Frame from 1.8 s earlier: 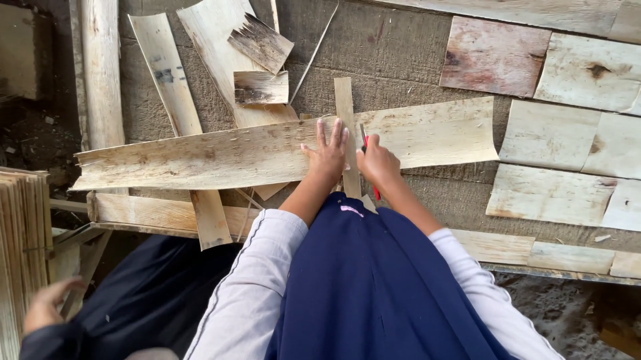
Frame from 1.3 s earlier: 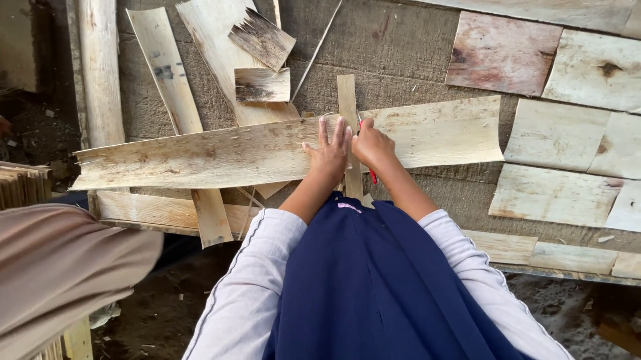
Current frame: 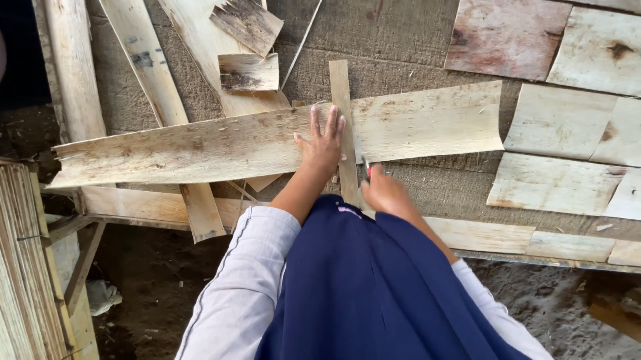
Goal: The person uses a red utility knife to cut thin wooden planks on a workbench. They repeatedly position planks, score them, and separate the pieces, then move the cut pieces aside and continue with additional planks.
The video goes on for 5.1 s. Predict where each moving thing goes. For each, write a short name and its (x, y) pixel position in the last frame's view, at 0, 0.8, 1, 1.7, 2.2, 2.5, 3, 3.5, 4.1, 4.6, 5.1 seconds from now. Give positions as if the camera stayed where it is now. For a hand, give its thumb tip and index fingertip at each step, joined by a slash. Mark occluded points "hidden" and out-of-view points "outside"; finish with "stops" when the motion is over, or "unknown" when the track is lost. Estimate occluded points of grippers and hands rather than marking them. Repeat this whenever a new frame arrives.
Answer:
red utility knife: (370, 176) (361, 138) (360, 138) (361, 165) (365, 180) (409, 173) (435, 166) (448, 163) (435, 176) (454, 177) (477, 185)
long tapered veneer plank: (278, 141) (276, 141) (276, 141) (277, 141) (275, 143) (271, 144) (204, 154) stops
short pale rectangular veneer piece: hidden hidden hidden hidden hidden (427, 121) (440, 124) (450, 128) (422, 139) (404, 151) (416, 111)
left hand: (341, 157)/(342, 120) (335, 154)/(342, 121) (334, 152)/(342, 121) (341, 158)/(341, 121) (340, 159)/(341, 121) (341, 157)/(341, 119) (340, 157)/(341, 120) (341, 158)/(342, 119) (342, 158)/(342, 120) (372, 147)/(365, 118) (390, 139)/(389, 139)
right hand: (360, 185)/(373, 179) (348, 123)/(361, 115) (346, 126)/(360, 117) (353, 159)/(363, 153) (359, 187)/(368, 182) (403, 159)/(417, 155) (421, 155)/(429, 160) (436, 155)/(449, 154) (424, 165)/(436, 166) (438, 161)/(436, 167) (467, 170)/(477, 167)

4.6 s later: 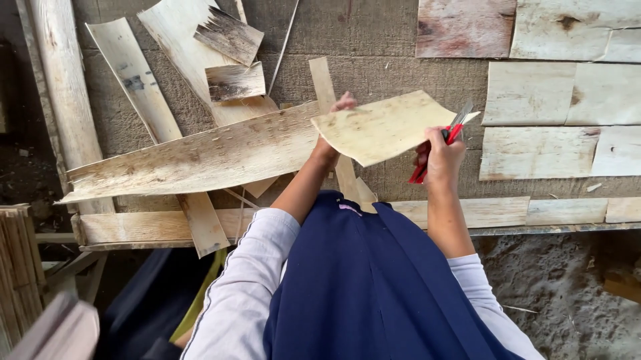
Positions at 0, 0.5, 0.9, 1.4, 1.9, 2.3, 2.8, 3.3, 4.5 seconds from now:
red utility knife: (444, 143) (467, 153) (464, 129) (438, 103) (465, 103) (446, 101) (388, 98) (404, 126) (439, 127)
short pale rectangular veneer piece: (393, 126) (397, 93) (408, 99) (408, 97) (401, 105) (410, 104) (404, 104) stops
narrow wooden straightedge: (334, 130) (334, 130) (334, 130) (334, 130) (331, 130) (313, 121) stops
left hand: (362, 127)/(351, 102) (378, 121)/(376, 124) (389, 126)/(381, 126) (380, 107)/(379, 88) (338, 143)/(342, 91) (375, 119)/(375, 89) (377, 132)/(364, 92) (373, 132)/(363, 90) (405, 135)/(407, 98)
right hand: (426, 130)/(425, 137) (454, 139)/(463, 136) (458, 130)/(462, 122) (442, 112)/(439, 100) (458, 115)/(463, 98) (440, 106)/(445, 90) (385, 100)/(387, 96) (403, 125)/(399, 125) (439, 129)/(436, 129)

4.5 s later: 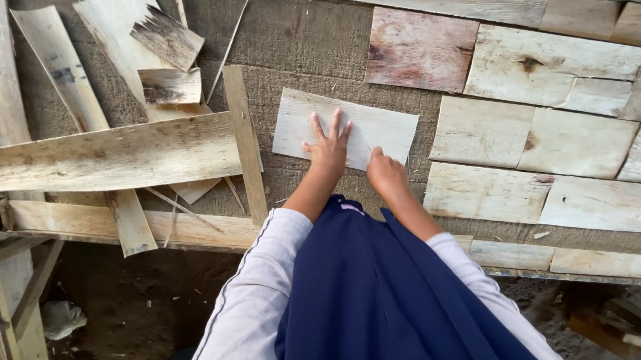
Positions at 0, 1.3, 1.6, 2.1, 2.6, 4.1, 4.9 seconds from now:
red utility knife: (379, 160) (364, 120) (365, 125) (375, 155) (323, 107) (369, 131) (374, 145)
left hand: (343, 164)/(348, 126) (347, 157)/(350, 121) (348, 157)/(350, 120) (324, 142)/(331, 112) (315, 139)/(306, 105) (340, 155)/(345, 120) (312, 136)/(297, 111)
right hand: (377, 163)/(377, 161) (357, 120)/(361, 118) (360, 123)/(364, 123) (367, 157)/(373, 155) (313, 105)/(322, 93) (365, 130)/(368, 128) (365, 147)/(375, 132)

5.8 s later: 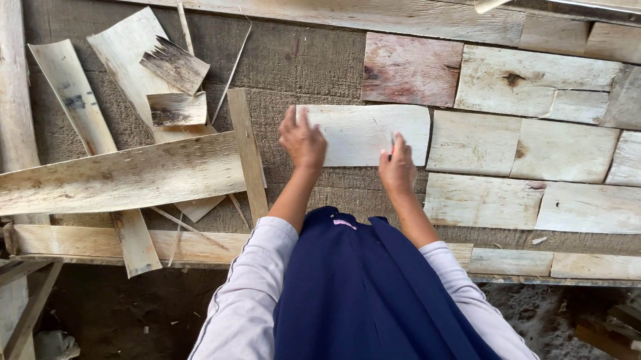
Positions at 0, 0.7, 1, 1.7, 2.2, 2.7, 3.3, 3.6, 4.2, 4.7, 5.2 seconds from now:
red utility knife: (394, 148) (405, 132) (415, 130) (381, 143) (381, 147) (396, 201) (362, 164) (376, 154) (393, 141) (394, 135) (394, 132)
short pale rectangular veneer piece: (363, 135) (361, 135) (362, 136) (334, 150) (333, 149) (332, 150) (333, 151) (341, 156) (363, 137) (366, 134) (366, 133)
left hand: (314, 127)/(303, 108) (376, 156)/(380, 124) (377, 145)/(376, 114) (361, 170)/(364, 138) (361, 171)/(363, 138) (362, 172)/(362, 138) (299, 142)/(280, 124) (291, 137)/(276, 127) (309, 127)/(296, 107) (308, 122)/(299, 103) (308, 119)/(301, 102)
right hand: (386, 151)/(397, 135) (399, 135)/(408, 127) (404, 132)/(416, 125) (373, 141)/(377, 139) (372, 151)/(378, 147) (384, 186)/(386, 185) (359, 171)/(362, 155) (374, 161)/(376, 147) (390, 149)/(392, 136) (392, 143)/(395, 129) (392, 140)/(394, 126)

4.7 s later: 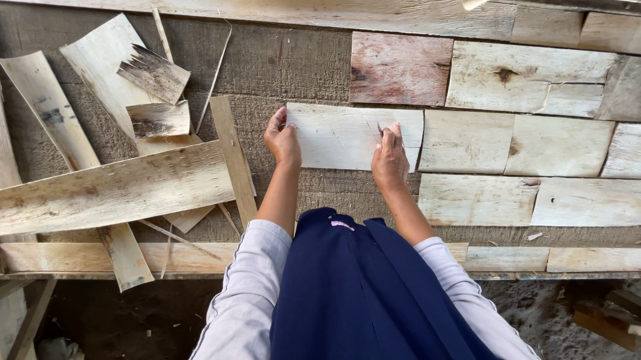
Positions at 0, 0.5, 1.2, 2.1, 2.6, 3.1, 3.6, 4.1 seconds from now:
red utility knife: (384, 138) (384, 135) (402, 143) (404, 142) (405, 142) (395, 151) (392, 154) (380, 154)
left hand: (296, 127)/(285, 108) (295, 123)/(288, 107) (355, 171)/(357, 128) (355, 168)/(357, 126) (356, 168)/(356, 127) (356, 164)/(356, 127) (356, 164)/(355, 129) (338, 175)/(338, 143)
right hand: (381, 146)/(384, 132) (382, 143)/(384, 129) (397, 147)/(403, 142) (403, 148)/(406, 140) (404, 148)/(405, 141) (385, 156)/(394, 145) (380, 160)/(397, 139) (372, 161)/(380, 154)

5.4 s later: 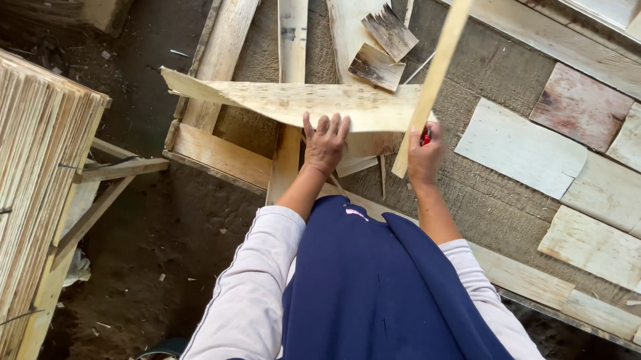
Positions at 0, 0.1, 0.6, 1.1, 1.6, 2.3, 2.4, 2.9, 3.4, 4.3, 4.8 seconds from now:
red utility knife: (426, 137) (435, 137) (408, 178) (427, 163) (413, 158) (375, 147) (394, 140) (421, 187) (405, 184) (426, 166) (459, 140)
long tapered veneer plank: (301, 104) (305, 103) (352, 133) (386, 142) (374, 139) (352, 115) (369, 108) (381, 117) (392, 171) (399, 179) (471, 20)
narrow wooden straightedge: (435, 80) (452, 78) (430, 40) stops
narrow veneer strip with dark smudges: (291, 75) (291, 75) (291, 75) (291, 75) (292, 84) (274, 75) stops
wide pale veneer sheet: (351, 55) (351, 55) (351, 55) (351, 55) (351, 55) (328, 37) (326, 37) (328, 67) stops
dark jagged veneer scrap: (390, 34) (390, 34) (390, 34) (390, 34) (390, 34) (368, 25) stops
small stained rectangular veneer scrap: (377, 68) (377, 68) (377, 68) (377, 68) (377, 68) (342, 50) stops
left hand: (337, 131)/(347, 118) (344, 123)/(361, 105) (368, 109)/(375, 74) (347, 128)/(329, 112) (349, 123)/(328, 110) (311, 99)/(297, 84) (312, 94)/(301, 82) (353, 86)/(349, 98) (396, 140)/(389, 144) (348, 117)/(342, 119) (313, 99)/(301, 75)
right hand: (409, 129)/(417, 129) (424, 123)/(430, 127) (406, 138)/(412, 136) (428, 140)/(430, 143) (413, 140)/(414, 136) (380, 122)/(380, 118) (403, 119)/(402, 117) (395, 172)/(392, 171) (392, 187)/(392, 187) (394, 157)/(403, 160) (459, 105)/(460, 100)

